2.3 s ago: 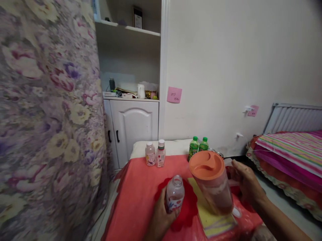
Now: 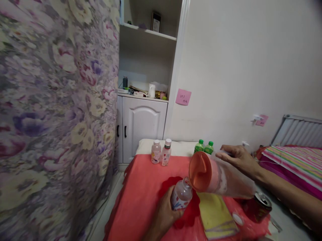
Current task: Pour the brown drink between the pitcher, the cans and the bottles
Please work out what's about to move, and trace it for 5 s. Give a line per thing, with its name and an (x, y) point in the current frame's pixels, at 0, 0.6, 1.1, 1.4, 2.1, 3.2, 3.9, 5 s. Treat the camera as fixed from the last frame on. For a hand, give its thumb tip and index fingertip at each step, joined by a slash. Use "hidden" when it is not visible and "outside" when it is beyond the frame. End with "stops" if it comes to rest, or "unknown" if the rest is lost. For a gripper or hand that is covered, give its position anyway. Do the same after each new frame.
clear bottle with blue and white label: (182, 195) (181, 195) (182, 195) (182, 195) (182, 195) (181, 195) (181, 195) (176, 190)
left hand: (181, 213)/(180, 186) (181, 213)/(181, 186) (182, 212)/(180, 186) (182, 213)/(180, 186) (182, 212)/(180, 185) (181, 212)/(179, 185) (181, 213)/(180, 187) (180, 202)/(174, 183)
right hand: (216, 154)/(228, 162) (217, 151)/(228, 159) (219, 149)/(231, 157) (219, 149)/(230, 157) (218, 149)/(228, 157) (216, 150)/(226, 158) (218, 155)/(226, 164) (240, 175)/(236, 185)

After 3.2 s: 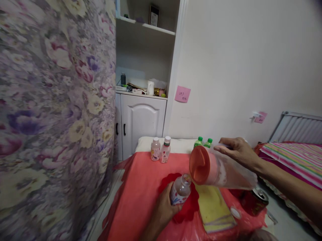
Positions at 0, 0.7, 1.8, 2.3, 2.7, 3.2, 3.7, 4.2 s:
clear pitcher with orange lid: (222, 170) (218, 174) (214, 172) (219, 171) stops
clear bottle with blue and white label: (181, 191) (180, 191) (176, 186) (175, 185) (174, 185) (176, 186) (176, 187) (181, 191)
white bottle cap: (235, 212) (235, 212) (235, 212) (235, 212) (232, 207) (234, 209) (219, 205) (199, 199)
left hand: (180, 208)/(179, 182) (180, 208)/(179, 183) (179, 198)/(173, 180) (180, 195)/(171, 180) (178, 195)/(169, 180) (181, 196)/(172, 180) (180, 198)/(172, 180) (184, 205)/(177, 183)
right hand: (214, 147)/(224, 155) (217, 152)/(224, 160) (238, 171)/(234, 181) (233, 195)/(233, 189) (233, 208)/(231, 203) (233, 209)/(234, 204) unknown

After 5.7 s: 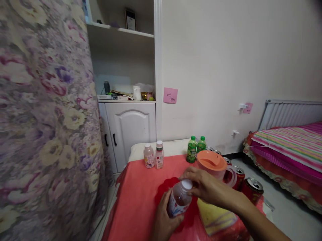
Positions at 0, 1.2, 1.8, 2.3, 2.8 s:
white bottle cap: (187, 184) (183, 180) (181, 180) (180, 180) (179, 178)
right hand: (191, 192)/(177, 182) (185, 189)/(182, 175) (182, 187)/(178, 173) stops

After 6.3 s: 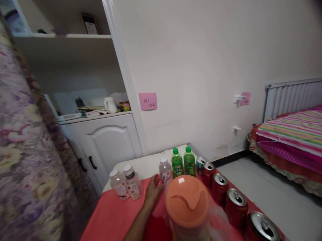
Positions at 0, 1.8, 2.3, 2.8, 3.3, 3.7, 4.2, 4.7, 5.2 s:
clear bottle with green neck band: (133, 184) outside outside outside outside outside outside outside outside
white bottle cap: (128, 169) (116, 238) (134, 239) (150, 239) outside outside outside outside outside
left hand: (164, 183)/(158, 175) outside/(120, 220) unknown

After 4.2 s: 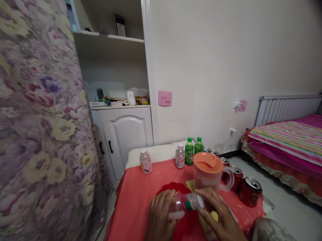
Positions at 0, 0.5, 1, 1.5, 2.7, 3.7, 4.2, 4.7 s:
clear pitcher with orange lid: (208, 174) (208, 174) (208, 174) (208, 174) (208, 174) (206, 178) (205, 181) (203, 185)
clear bottle with green neck band: (177, 204) (179, 205) (181, 206) (180, 204) (171, 199) (171, 202) (173, 202) (170, 205)
white bottle cap: (199, 202) (200, 202) (203, 204) (216, 206) hidden (232, 208) stops
left hand: (170, 218)/(174, 193) (172, 218)/(176, 194) (174, 219)/(178, 196) (176, 215)/(174, 191) (174, 205)/(165, 187) (173, 209)/(166, 190) (174, 212)/(167, 191) (172, 215)/(167, 191)
right hand: (201, 210)/(195, 193) (200, 207)/(196, 192) (201, 208)/(197, 194) (216, 209)/(212, 195) unknown

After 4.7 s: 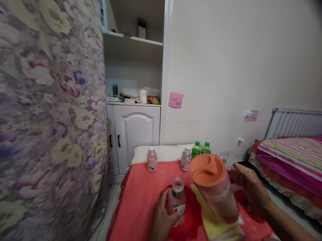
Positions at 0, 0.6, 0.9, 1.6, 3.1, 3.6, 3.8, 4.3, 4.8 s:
clear pitcher with orange lid: (214, 187) (212, 189) (214, 187) (211, 183) (211, 180) (212, 179) (213, 178) stops
right hand: (232, 164)/(240, 179) (221, 159)/(234, 172) (220, 157)/(233, 169) (212, 154)/(226, 161) (208, 150)/(224, 156) (208, 149)/(226, 153) stops

